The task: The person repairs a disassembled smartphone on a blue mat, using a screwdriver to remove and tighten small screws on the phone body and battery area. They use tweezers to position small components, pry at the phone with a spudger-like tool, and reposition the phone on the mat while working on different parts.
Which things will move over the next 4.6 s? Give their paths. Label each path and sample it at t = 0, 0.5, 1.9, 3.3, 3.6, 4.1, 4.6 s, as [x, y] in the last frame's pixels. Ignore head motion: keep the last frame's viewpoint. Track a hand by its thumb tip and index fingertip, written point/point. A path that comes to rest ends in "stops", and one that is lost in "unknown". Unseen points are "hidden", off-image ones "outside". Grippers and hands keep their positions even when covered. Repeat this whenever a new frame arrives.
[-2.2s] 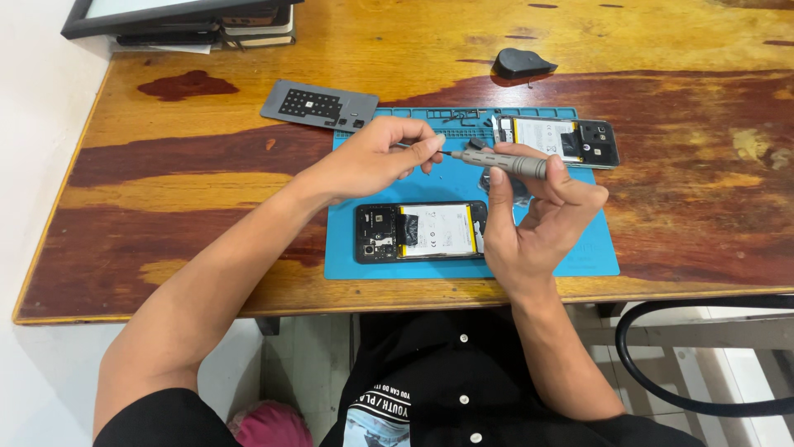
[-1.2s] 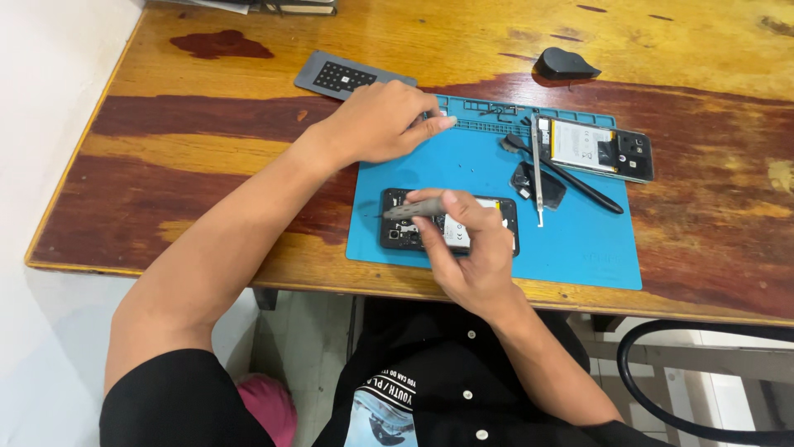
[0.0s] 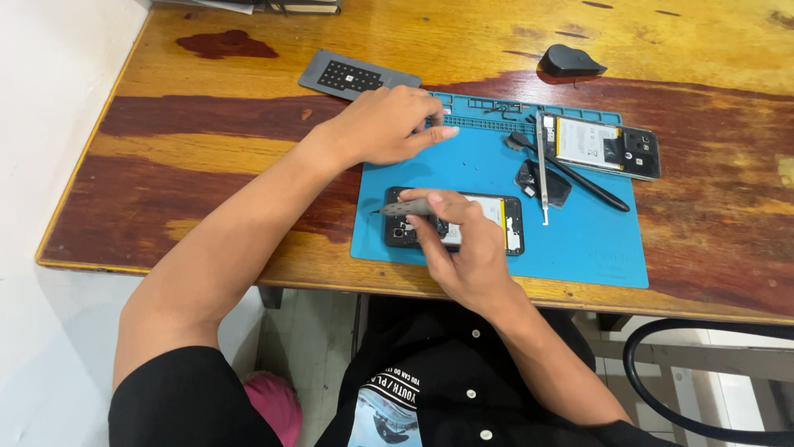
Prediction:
gray precision screwdriver: [408, 207] [408, 206] [412, 205] [492, 194] [497, 195] [501, 195] [511, 194]
left hand: [450, 136]/[433, 123] [451, 137]/[435, 122] [447, 140]/[434, 124] [417, 164]/[387, 171] [412, 172]/[384, 173] [411, 189]/[421, 172] [442, 157]/[428, 152]
right hand: [413, 219]/[433, 197] [412, 217]/[431, 196] [418, 214]/[438, 192] [494, 205]/[544, 191] [500, 204]/[551, 190] [504, 203]/[554, 194] [513, 202]/[567, 196]

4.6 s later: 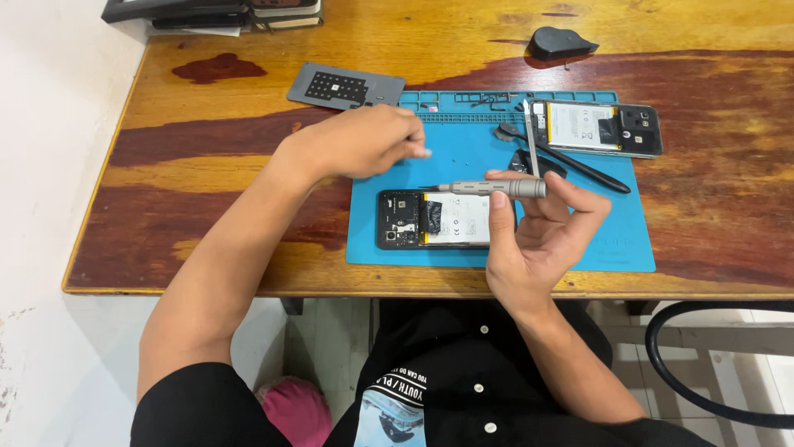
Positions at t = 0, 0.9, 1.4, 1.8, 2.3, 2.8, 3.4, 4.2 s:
gray precision screwdriver: [491, 187] [515, 180] [512, 180] [489, 185] [478, 189] [473, 189] [442, 202] hidden
left hand: [427, 155]/[414, 150] [455, 142]/[432, 170] [453, 144]/[430, 172] [444, 170]/[428, 186] [436, 170]/[404, 189] [434, 175]/[414, 196] [430, 203]/[380, 217] [413, 200]/[373, 209]
right hand: [496, 195]/[547, 184] [513, 193]/[567, 197] [512, 194]/[561, 197] [491, 198]/[534, 190] [482, 202]/[525, 196] [483, 200]/[523, 191] [447, 209]/[462, 180] [426, 213]/[411, 190]

